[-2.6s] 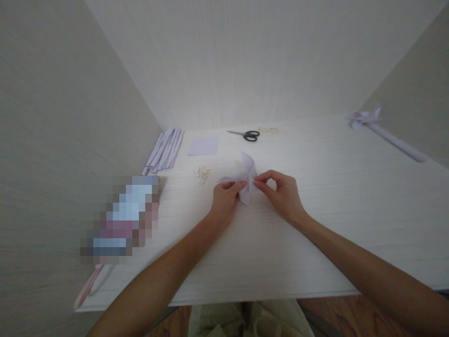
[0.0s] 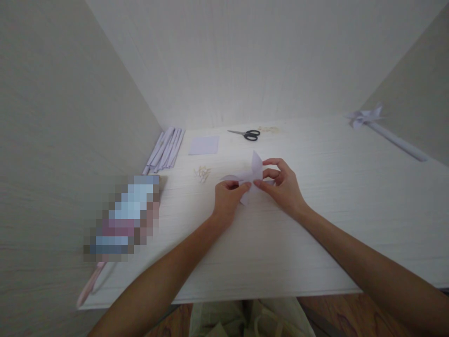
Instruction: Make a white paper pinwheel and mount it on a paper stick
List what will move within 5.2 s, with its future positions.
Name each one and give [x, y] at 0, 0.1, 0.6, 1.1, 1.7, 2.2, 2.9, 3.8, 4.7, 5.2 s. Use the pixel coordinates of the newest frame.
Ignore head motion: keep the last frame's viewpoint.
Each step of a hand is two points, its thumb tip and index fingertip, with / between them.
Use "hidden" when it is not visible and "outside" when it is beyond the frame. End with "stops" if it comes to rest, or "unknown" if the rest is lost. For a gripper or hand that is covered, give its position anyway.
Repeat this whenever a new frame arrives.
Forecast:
white paper pinwheel head: [251, 178] [251, 178] [252, 178] [251, 178] [252, 178] [252, 178] [250, 178] [260, 226] [259, 229] [253, 194]
short wooden toothpick piece: hidden hidden hidden hidden hidden hidden hidden hidden [197, 165] [239, 157]
left hand: [250, 183]/[249, 186] [251, 183]/[250, 186] [251, 184]/[251, 187] [252, 185]/[252, 188] [251, 184]/[253, 187] [251, 185]/[252, 190] [250, 184]/[251, 187] [247, 221]/[256, 210] [247, 227]/[257, 216] [244, 195]/[248, 189]
right hand: [256, 182]/[263, 166] [256, 182]/[263, 166] [256, 183]/[262, 166] [256, 184]/[262, 167] [255, 184]/[262, 167] [256, 183]/[262, 167] [255, 183]/[262, 166] [215, 173]/[214, 176] [200, 165]/[196, 166] [242, 154]/[245, 152]

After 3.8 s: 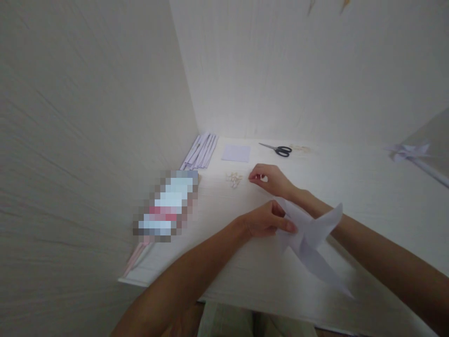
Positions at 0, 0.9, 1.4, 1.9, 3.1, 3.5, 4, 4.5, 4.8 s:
white paper pinwheel head: [310, 238] [310, 241] [298, 206] [270, 179] [277, 183] stops
short wooden toothpick piece: hidden [234, 170] [277, 169] [299, 178] [285, 189] stops
left hand: [299, 231]/[302, 223] [299, 236]/[304, 228] [292, 205]/[291, 201] [271, 182]/[270, 185] [277, 189]/[275, 192] [279, 190]/[277, 192] [276, 192]/[278, 194] stops
right hand: [252, 180]/[251, 183] [238, 170]/[234, 170] [282, 167]/[284, 165] [309, 181]/[307, 176] [288, 190]/[289, 197] stops

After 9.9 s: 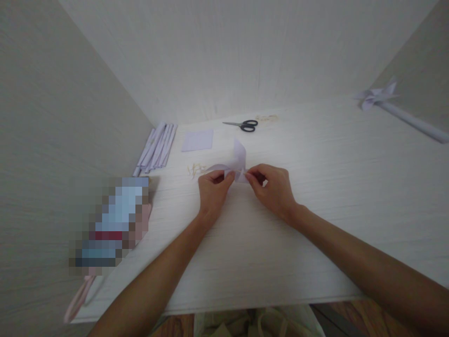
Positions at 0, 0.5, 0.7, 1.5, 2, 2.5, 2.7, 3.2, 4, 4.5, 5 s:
white paper pinwheel head: [236, 166] [236, 167] [237, 167] [243, 169] [242, 169] [242, 167] [243, 165] [244, 167] [244, 157] [242, 164] [245, 163]
left hand: [234, 173]/[236, 176] [235, 173]/[236, 176] [235, 173]/[237, 176] [236, 170]/[244, 175] [239, 171]/[243, 176] [242, 172]/[245, 169] [241, 173]/[243, 169] [243, 176]/[240, 169] [227, 149]/[237, 159] [245, 154]/[240, 163] [245, 168]/[240, 169]
right hand: [247, 175]/[247, 178] [247, 174]/[247, 178] [247, 175]/[248, 179] [254, 171]/[253, 176] [259, 172]/[251, 177] [256, 174]/[251, 180] [253, 173]/[250, 179] [257, 174]/[253, 181] [260, 168]/[258, 176] [259, 173]/[256, 179] [261, 172]/[258, 179]

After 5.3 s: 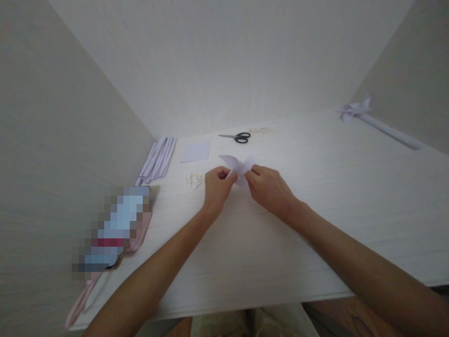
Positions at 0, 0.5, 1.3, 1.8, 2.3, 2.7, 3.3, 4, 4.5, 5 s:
right hand: [252, 178]/[248, 184] [247, 178]/[246, 182] [248, 176]/[246, 181] [246, 176]/[246, 183] [248, 176]/[247, 182] [246, 175]/[247, 180] [248, 176]/[247, 182] [244, 175]/[246, 180] [243, 178]/[243, 178] [245, 177]/[240, 180]

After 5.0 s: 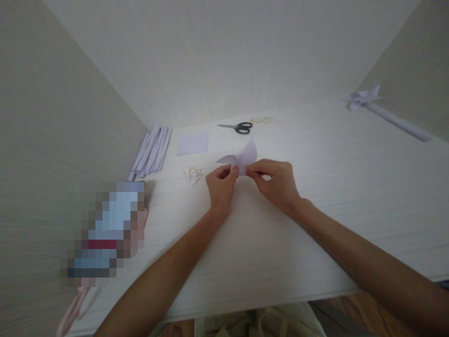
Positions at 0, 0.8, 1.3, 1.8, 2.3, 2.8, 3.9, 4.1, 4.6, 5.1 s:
left hand: [238, 167]/[240, 168] [238, 166]/[240, 169] [240, 169]/[239, 166] [244, 172]/[234, 162] [244, 170]/[232, 161] [242, 170]/[234, 164] stops
right hand: [250, 171]/[244, 174] [247, 169]/[249, 173] [252, 164]/[254, 169] [255, 164]/[256, 168] [254, 169]/[255, 173] [251, 170]/[255, 176] [250, 168]/[252, 174] [252, 170]/[247, 174] [250, 169]/[251, 173] [250, 169]/[251, 174]

